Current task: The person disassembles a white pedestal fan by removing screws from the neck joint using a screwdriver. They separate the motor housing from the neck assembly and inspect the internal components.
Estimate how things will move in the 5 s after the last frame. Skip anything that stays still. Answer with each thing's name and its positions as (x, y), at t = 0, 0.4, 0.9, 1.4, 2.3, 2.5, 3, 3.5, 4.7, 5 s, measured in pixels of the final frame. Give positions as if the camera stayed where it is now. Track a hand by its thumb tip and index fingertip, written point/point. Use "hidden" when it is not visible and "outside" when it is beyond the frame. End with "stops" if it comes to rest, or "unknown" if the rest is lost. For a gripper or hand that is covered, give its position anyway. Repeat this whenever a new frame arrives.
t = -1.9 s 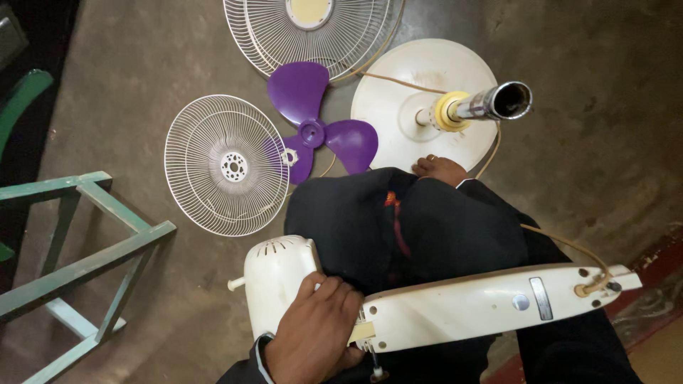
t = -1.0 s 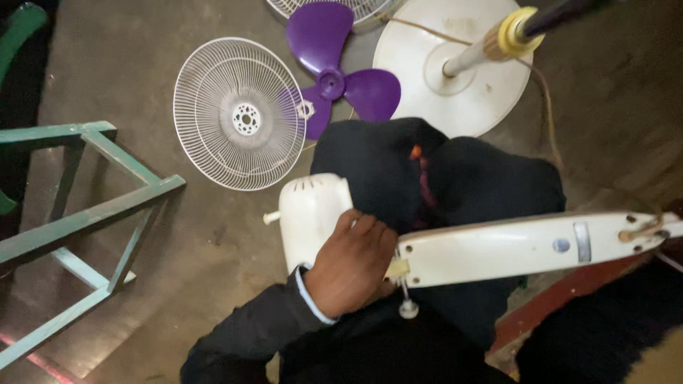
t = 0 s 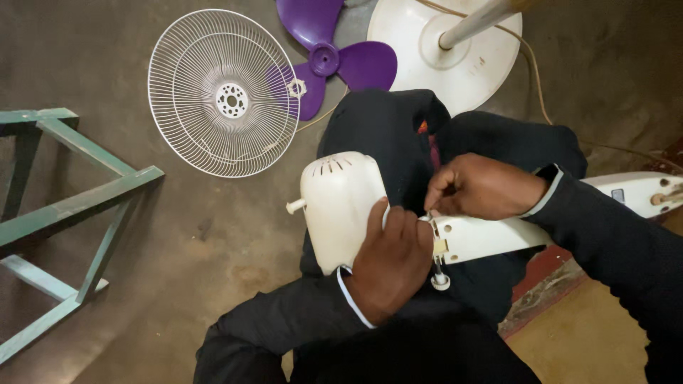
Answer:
white fan motor housing and neck assembly: (475, 237) (481, 232) (481, 234) (481, 237) (489, 224) (491, 225) (490, 224) stops
metal bolt with white plastic knob: (440, 278) (440, 278) (440, 278) (440, 278) (441, 275) (442, 273) (442, 270) (439, 264) stops
left hand: (424, 241)/(419, 232) (424, 238)/(418, 230) (429, 240)/(421, 222) (434, 266)/(433, 218) (437, 262)/(433, 217) (439, 262)/(437, 215) (436, 261)/(433, 215) (442, 259)/(433, 215) (441, 250)/(436, 209) (442, 250)/(433, 206)
right hand: (434, 210)/(427, 209) (437, 217)/(424, 219) (444, 218)/(431, 222) (444, 229)/(434, 218) (427, 291)/(439, 267) (433, 285)/(440, 271) (430, 278)/(446, 262) (428, 277)/(434, 251) (432, 266)/(443, 248) (433, 270)/(449, 248)

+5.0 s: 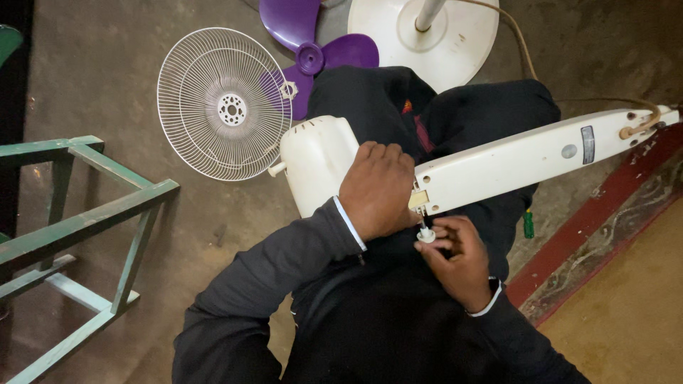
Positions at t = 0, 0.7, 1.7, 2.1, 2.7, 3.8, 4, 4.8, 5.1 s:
right hand: (421, 245)/(434, 221) (424, 241)/(429, 225) (416, 243)/(432, 226) (417, 242)/(435, 225) (425, 241)/(428, 223) (423, 237)/(416, 228) (426, 238)/(422, 229) (423, 230)/(416, 218) (427, 232)/(430, 221)

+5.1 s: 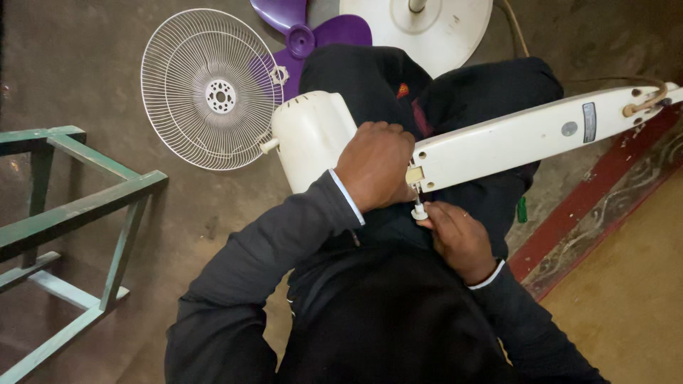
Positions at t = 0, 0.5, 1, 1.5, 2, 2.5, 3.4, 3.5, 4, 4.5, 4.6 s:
right hand: (423, 218)/(426, 206) (422, 222)/(417, 208) (421, 217)/(414, 222) (424, 220)/(412, 228) (426, 217)/(424, 221) (418, 224)/(427, 220) (418, 224)/(427, 215) (422, 223)/(430, 220) (421, 226)/(429, 223) (422, 223)/(429, 221) (429, 209)/(417, 228)

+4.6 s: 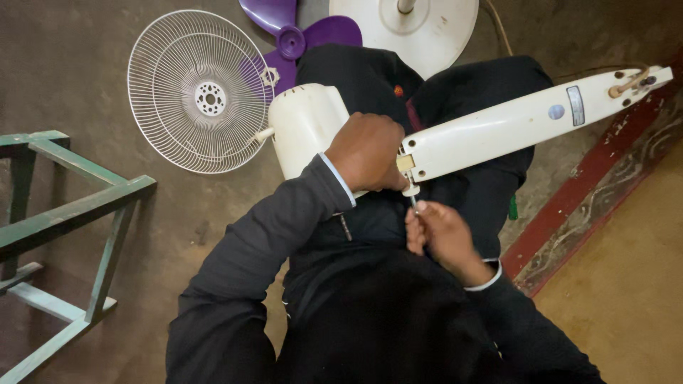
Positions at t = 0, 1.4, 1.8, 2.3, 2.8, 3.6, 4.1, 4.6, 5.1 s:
white fan motor housing and neck assembly: (446, 146) (446, 159) (447, 172) (431, 152) (441, 170) (440, 168) (435, 163) (438, 181) (440, 181)
metal bolt with white plastic knob: (412, 196) (423, 211) (419, 222) hidden hidden hidden hidden hidden hidden
left hand: (400, 187)/(386, 155) (416, 210)/(398, 168) (392, 217)/(397, 182) (397, 196)/(388, 184) (396, 206)/(384, 199) (391, 205)/(380, 204) (401, 222)/(392, 216) (396, 209)/(386, 196) (388, 207)/(382, 179)
right hand: (419, 202)/(407, 221) (423, 221)/(413, 216) (420, 222)/(413, 222) (424, 199)/(416, 189) (434, 200)/(429, 197) (444, 202)/(425, 205) (477, 179)/(418, 169) (453, 226)/(420, 185) (470, 234)/(435, 185)

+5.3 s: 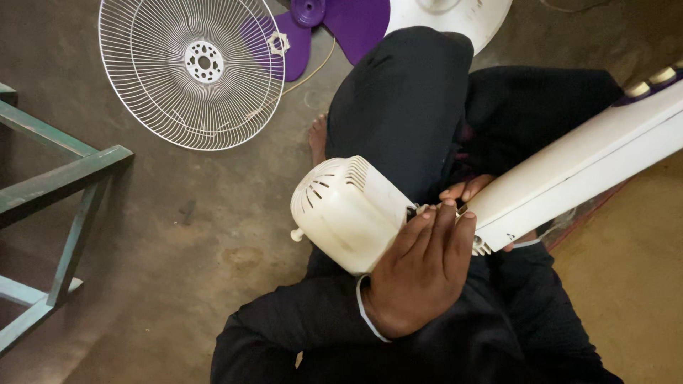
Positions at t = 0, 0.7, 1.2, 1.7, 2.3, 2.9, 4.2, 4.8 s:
white fan motor housing and neck assembly: (509, 206) (517, 200) (516, 207) (490, 213) (479, 181) (479, 105) (470, 158) (466, 162)
left hand: (461, 240)/(463, 210) (470, 232)/(480, 196) (495, 267)/(505, 175) (572, 200)/(561, 120) (574, 153)/(561, 57) (561, 49)/(527, 12) (532, 109)/(466, 15) (536, 116)/(464, 13)
right hand: (509, 249)/(478, 195) (502, 247)/(470, 191) (507, 217)/(491, 150) (492, 232)/(492, 151) (446, 233)/(419, 198) (421, 172)/(412, 131) (477, 132)/(450, 116) (486, 134)/(458, 114)

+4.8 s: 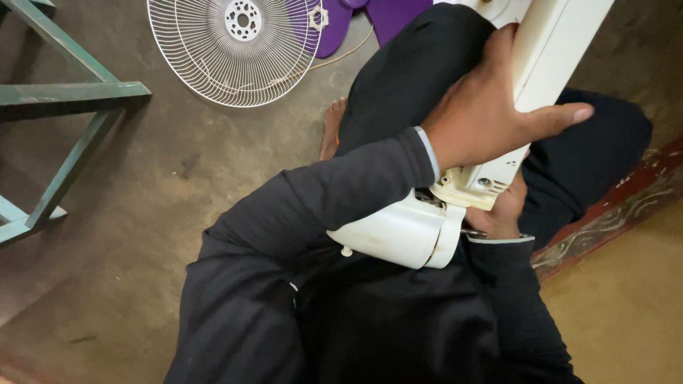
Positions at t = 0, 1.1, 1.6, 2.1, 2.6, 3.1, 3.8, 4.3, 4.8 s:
white fan motor housing and neck assembly: (494, 171) (484, 160) (484, 146) (484, 145) (483, 147) (480, 152) (480, 155) (482, 162) (484, 160)
left hand: (582, 118)/(527, 27) (557, 111)/(502, 30) (543, 98)/(513, 71) (537, 95)/(498, 66) (536, 99)/(503, 59) (539, 105)/(505, 58) (540, 112)/(512, 59) (544, 120)/(515, 70) (546, 119)/(515, 68)
right hand: (512, 154)/(487, 133) (469, 196)/(465, 175) (469, 190)/(461, 171) (465, 189)/(462, 172) (466, 195)/(462, 172) (480, 144)/(467, 130) (484, 132)/(466, 121) (477, 141)/(464, 126) (480, 134)/(462, 125)

